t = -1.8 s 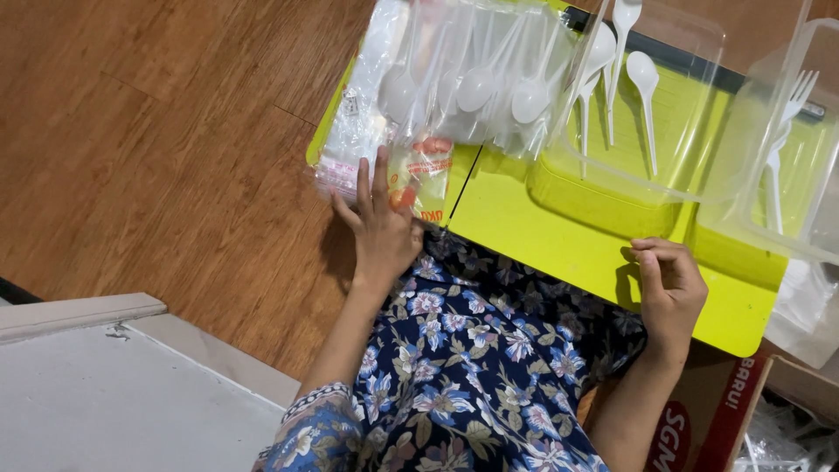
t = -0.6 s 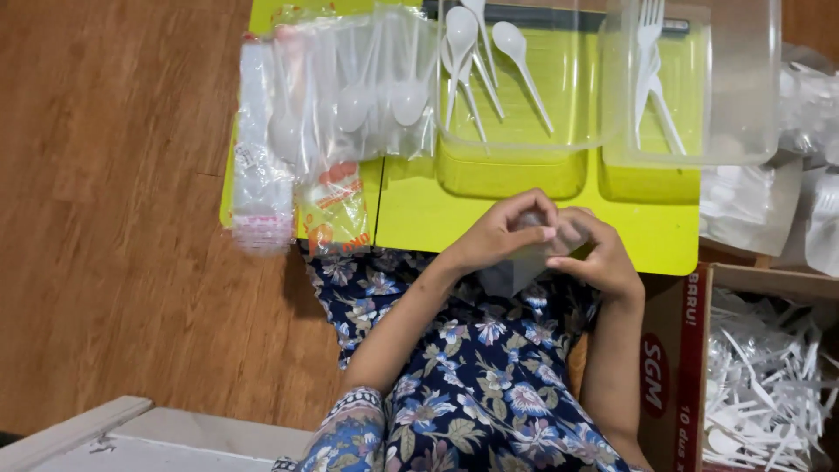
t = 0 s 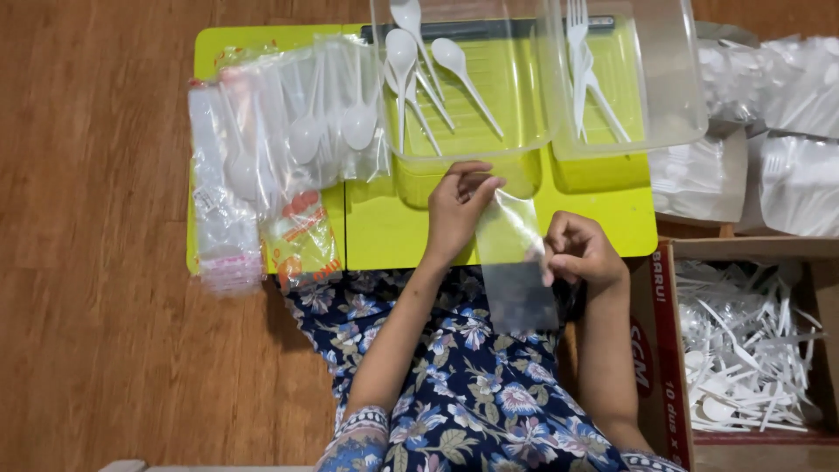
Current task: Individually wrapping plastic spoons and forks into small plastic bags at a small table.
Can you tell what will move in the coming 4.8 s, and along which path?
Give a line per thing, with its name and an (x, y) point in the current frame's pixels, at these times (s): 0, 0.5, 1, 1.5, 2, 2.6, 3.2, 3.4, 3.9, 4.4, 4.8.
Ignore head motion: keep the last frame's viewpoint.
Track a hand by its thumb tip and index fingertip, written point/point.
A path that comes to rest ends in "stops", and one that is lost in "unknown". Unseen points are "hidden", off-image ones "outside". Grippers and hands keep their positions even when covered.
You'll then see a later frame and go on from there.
small clear plastic bag: (514, 262) (505, 245) (507, 245) (513, 243) (511, 250) (513, 253) (511, 254) (501, 259) (510, 260) stops
white plastic fork: (598, 94) (594, 99) (653, 35) (625, 84) (592, 141) (544, 170) (527, 229) (517, 240) (524, 244) (523, 245) (524, 252)
white plastic fork: (578, 63) (578, 63) (610, 36) (597, 29) stops
white plastic spoon: (465, 81) (465, 81) (465, 81) (465, 81) (465, 81) (465, 81) (465, 81) (465, 81) (469, 85) (625, 81) (588, 136)
left hand: (499, 184)/(491, 169) (497, 196)/(487, 170) (512, 205)/(512, 186) (511, 205)/(518, 190) (506, 208)/(513, 201) (508, 211)/(512, 204) (513, 211)/(512, 202) (510, 206)/(508, 200) (517, 210)/(517, 201) (517, 215)/(517, 209) (520, 215)/(520, 209)
right hand: (551, 262)/(562, 253) (600, 115)/(600, 81) (672, 61)/(663, 49) (707, 52)/(702, 31) (576, 151)/(600, 145) (537, 186)/(546, 164) (542, 188)/(543, 185) (535, 181)/(535, 177) (496, 110)/(485, 85) (541, 138)/(560, 116) (549, 187)/(557, 171)

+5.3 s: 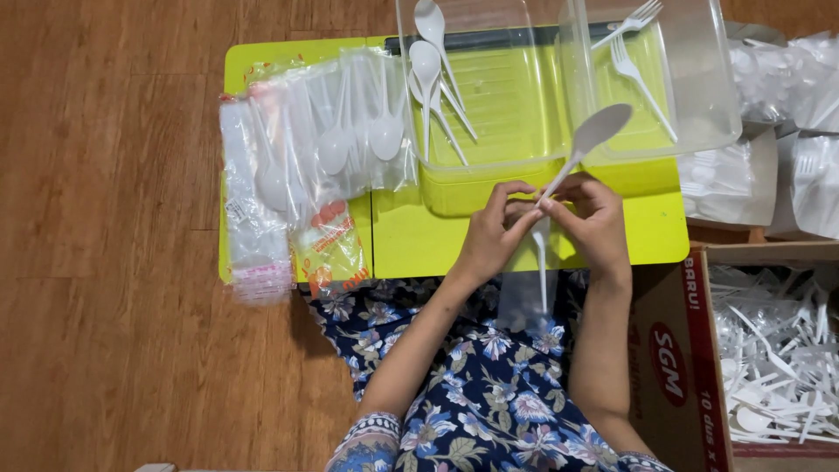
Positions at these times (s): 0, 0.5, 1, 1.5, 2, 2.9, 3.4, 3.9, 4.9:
small clear plastic bag: (530, 269) (522, 280) (530, 270) (529, 263) (529, 264) (342, 186) (298, 127) (277, 160) (277, 160)
white plastic fork: (541, 260) (537, 271) (543, 270) (543, 263) (541, 263) (357, 189) hidden hidden hidden
white plastic spoon: (579, 153) (578, 176) (538, 209) (516, 241) (514, 247) (324, 193) (295, 182) (273, 174) (273, 174)
left hand: (539, 213)/(530, 190) (550, 231)/(542, 200) (552, 229)/(546, 190) (534, 211)/(516, 166) (524, 228)/(525, 207) (308, 115)/(306, 104) (297, 162)/(301, 148) (288, 208)/(296, 207) (348, 285)/(320, 243)
right hand: (544, 205)/(553, 191) (590, 165)/(635, 118) (573, 169)/(577, 165) (536, 213)/(538, 200) (530, 250)/(542, 181) (534, 223)/(531, 157) (522, 220)/(520, 164) (512, 229)/(502, 192) (368, 304)/(346, 282)

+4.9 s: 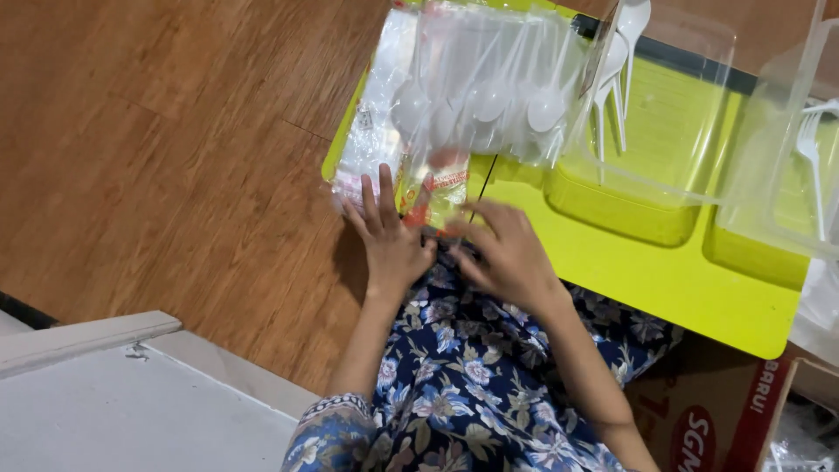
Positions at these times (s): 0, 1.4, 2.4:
small clear plastic bag: hidden (446, 239) (452, 265)
left hand: (422, 232)/(431, 181) (462, 268)/(462, 270) (391, 207)/(435, 168)
right hand: (452, 258)/(446, 228) (461, 222)/(437, 162) (456, 275)/(456, 258)

